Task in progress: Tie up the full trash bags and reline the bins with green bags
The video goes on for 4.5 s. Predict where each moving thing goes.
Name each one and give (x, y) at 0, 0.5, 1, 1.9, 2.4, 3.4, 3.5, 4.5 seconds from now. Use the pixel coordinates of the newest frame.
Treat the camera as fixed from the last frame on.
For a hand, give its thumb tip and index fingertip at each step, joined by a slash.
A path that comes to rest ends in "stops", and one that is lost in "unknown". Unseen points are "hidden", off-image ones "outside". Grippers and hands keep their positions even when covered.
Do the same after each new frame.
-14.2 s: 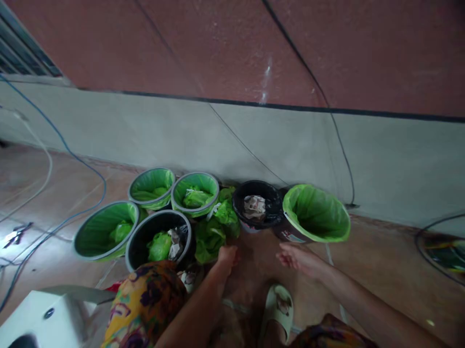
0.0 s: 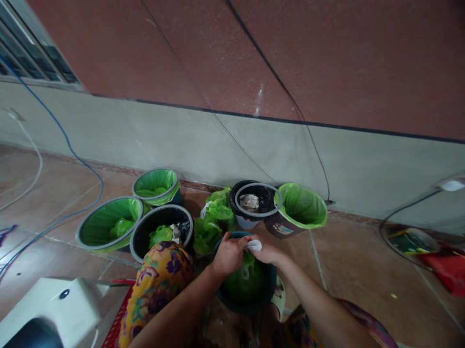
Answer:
left hand: (241, 251)/(251, 241) (240, 243)/(248, 240) (228, 243)/(231, 249) (246, 244)/(243, 248) (243, 238)/(243, 241) (237, 247)/(240, 244) (237, 245)/(241, 241) (241, 238)/(239, 241)
right hand: (246, 250)/(239, 252) (246, 243)/(241, 245) (258, 236)/(255, 238) (240, 233)/(241, 235) (246, 242)/(238, 240) (245, 246)/(241, 247) (244, 243)/(242, 248) (249, 240)/(247, 245)

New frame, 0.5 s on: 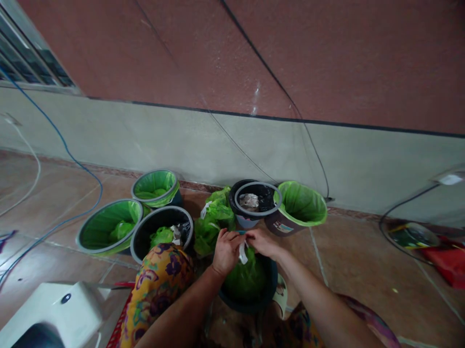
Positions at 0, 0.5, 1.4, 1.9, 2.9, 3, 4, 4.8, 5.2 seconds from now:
left hand: (241, 243)/(249, 239) (229, 244)/(232, 249) (247, 243)/(244, 248) (244, 238)/(243, 241) (238, 247)/(241, 244) (238, 245)/(242, 241) (242, 238)/(240, 241) (240, 250)/(240, 244) unknown
right hand: (247, 243)/(241, 245) (259, 235)/(256, 238) (240, 233)/(241, 235) (247, 242)/(239, 240) (246, 246)/(241, 247) (245, 243)/(242, 248) (249, 239)/(248, 244) (247, 261)/(243, 254) (251, 261)/(245, 259)

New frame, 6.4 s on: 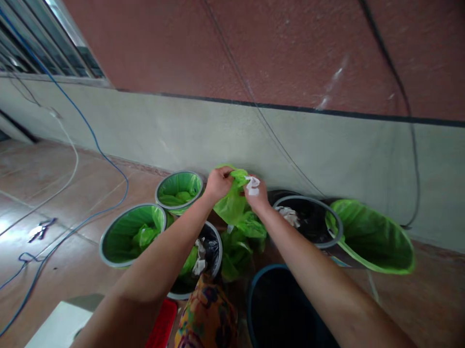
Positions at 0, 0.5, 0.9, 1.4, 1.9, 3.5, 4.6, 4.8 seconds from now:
filled green drawstring trash bag: (234, 201) (220, 205) stops
empty green trash bag: hidden hidden hidden hidden hidden (397, 268) outside outside
left hand: (230, 179)/(237, 178) (230, 209)/(231, 202) (232, 219)/(234, 219) (238, 248)/(235, 242) (200, 266)/(199, 262) (271, 236)/(270, 224) outside/(257, 345) outside/(224, 321)
right hand: (242, 183)/(239, 183) (243, 222)/(245, 214) (290, 253)/(289, 250) (309, 285)/(305, 279) (245, 269)/(240, 265) outside outside outside

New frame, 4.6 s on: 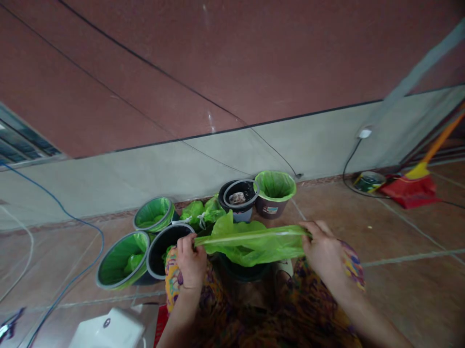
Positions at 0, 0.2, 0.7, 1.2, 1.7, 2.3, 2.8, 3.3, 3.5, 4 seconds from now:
empty green trash bag: (248, 242) (250, 244) (244, 263) (244, 260) (243, 271) (248, 274) (245, 264) (243, 261) (245, 258) (247, 254)
left hand: (194, 245)/(197, 237) (183, 249)/(185, 240) (209, 255)/(213, 243) (209, 257)/(211, 251) (206, 249)/(209, 251) (228, 269)/(229, 261) (212, 239)/(215, 236) (222, 235)/(223, 232) (223, 233)/(223, 229) (223, 228)/(224, 233)
right hand: (307, 234)/(296, 225) (320, 239)/(311, 225) (256, 269)/(250, 243) (261, 245)/(252, 238) (273, 254)/(273, 237) (254, 251)/(253, 253) (258, 232)/(256, 235) (253, 234)/(252, 235) (252, 226)/(251, 227) (254, 220)/(256, 224)

